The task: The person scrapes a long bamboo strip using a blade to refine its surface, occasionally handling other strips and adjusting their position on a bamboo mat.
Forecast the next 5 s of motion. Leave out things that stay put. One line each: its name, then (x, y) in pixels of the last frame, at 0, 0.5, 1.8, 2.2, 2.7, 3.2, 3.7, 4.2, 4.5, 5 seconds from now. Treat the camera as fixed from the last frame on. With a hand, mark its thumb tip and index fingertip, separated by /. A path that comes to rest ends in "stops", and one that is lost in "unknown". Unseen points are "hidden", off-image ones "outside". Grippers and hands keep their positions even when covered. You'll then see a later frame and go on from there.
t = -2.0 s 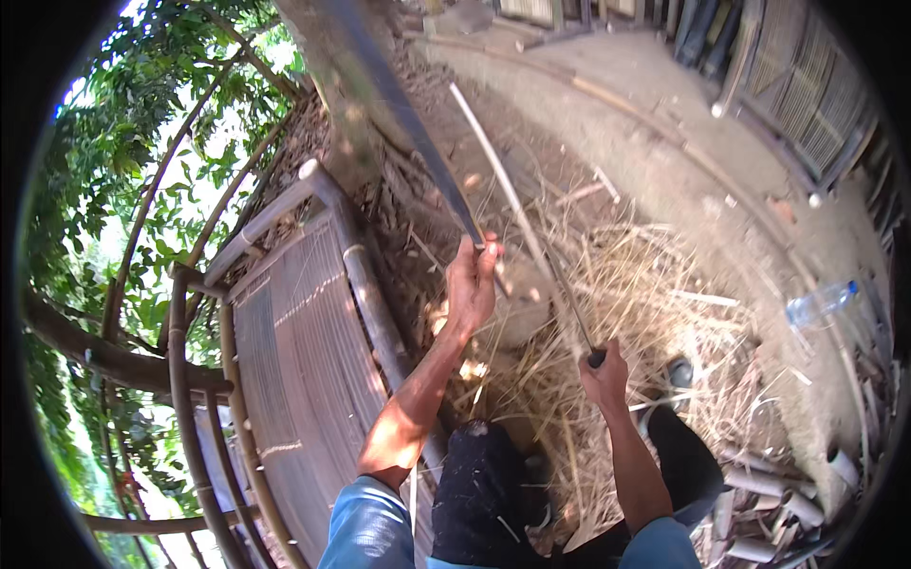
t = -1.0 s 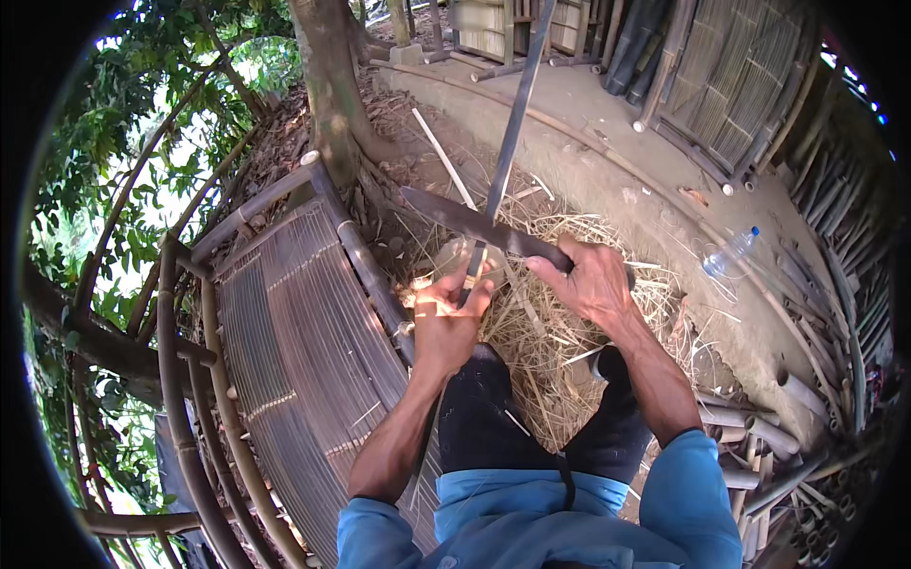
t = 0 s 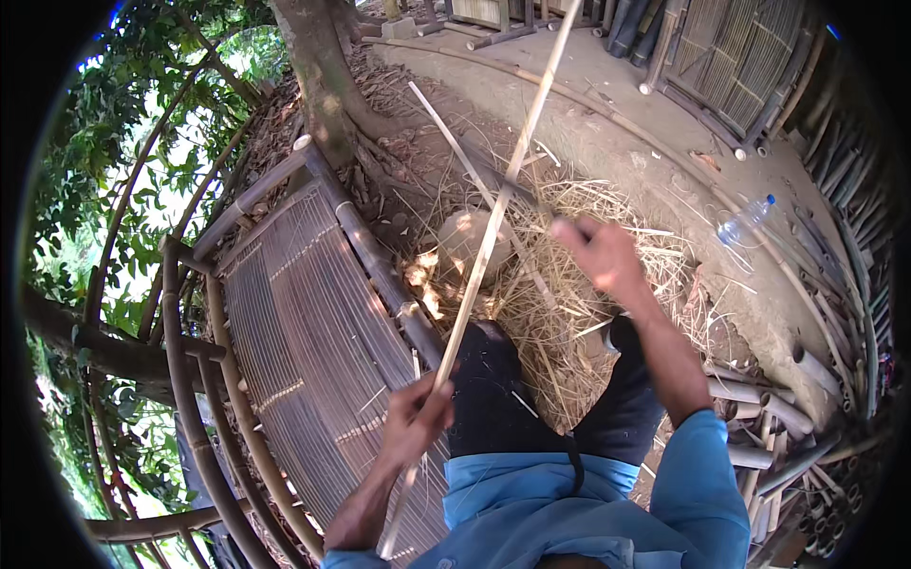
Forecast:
long bamboo strip: (487, 249) (486, 277) (467, 314) (469, 305) (514, 325) (398, 308) (360, 366) (417, 355) stops
machete with black handle: (520, 195) (502, 250) (514, 243) (474, 331) (585, 169) (547, 230) (459, 321) (479, 310) (373, 385) (420, 329)
left hand: (445, 388)/(454, 381) (468, 396)/(472, 378) (457, 407)/(455, 377) (459, 399)/(463, 372) (414, 500)/(425, 481) (305, 368)/(318, 346) (124, 518)/(165, 517) (268, 548)/(315, 472) (286, 563)/(332, 490) (272, 553)/(326, 497)
right hand: (552, 231)/(578, 246) (537, 265)/(564, 267) (541, 267)/(560, 278) (508, 349)/(523, 334) (580, 187)/(570, 215) (506, 244)/(501, 259) (501, 357)/(498, 337) (505, 356)/(509, 328) (468, 409)/(472, 384) (480, 383)/(488, 376)

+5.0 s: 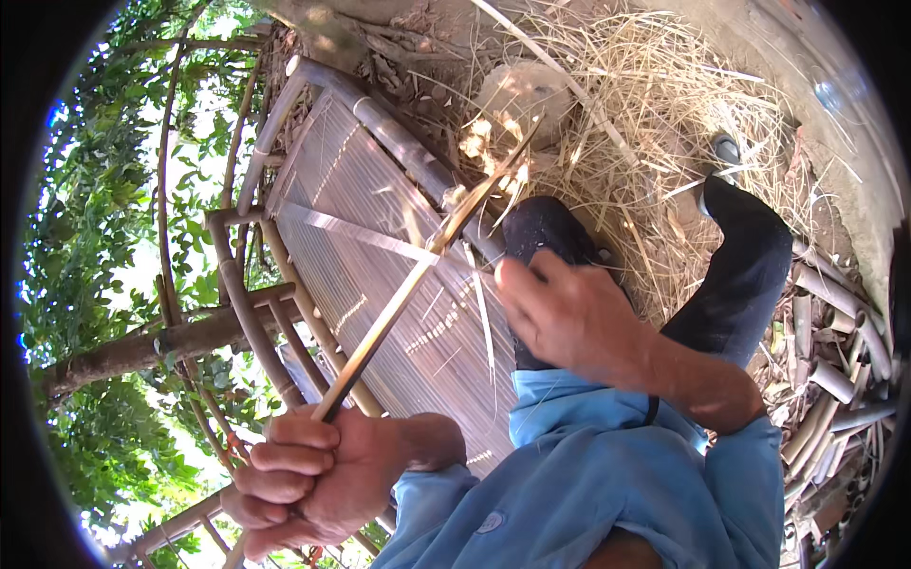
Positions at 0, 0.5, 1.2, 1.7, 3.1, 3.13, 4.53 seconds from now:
long bamboo strip: (391, 313) (396, 289) (376, 256) (352, 253) (412, 276) (411, 277) (404, 286)
machete with black handle: (420, 256) (460, 201) (529, 148) (558, 128) (481, 193) (499, 176) (447, 206)
left hand: (257, 556)/(290, 513) (240, 539)/(271, 507) (155, 460)/(189, 458) (175, 470)/(196, 441) (263, 555)/(289, 519) (261, 561)/(287, 525) (263, 517)/(270, 506)
right hand: (509, 312)/(517, 305) (532, 252)/(539, 247) (589, 152)/(596, 171) (586, 165)/(589, 155) (546, 212)/(550, 209) (553, 194)/(555, 192) (530, 239)/(532, 231)

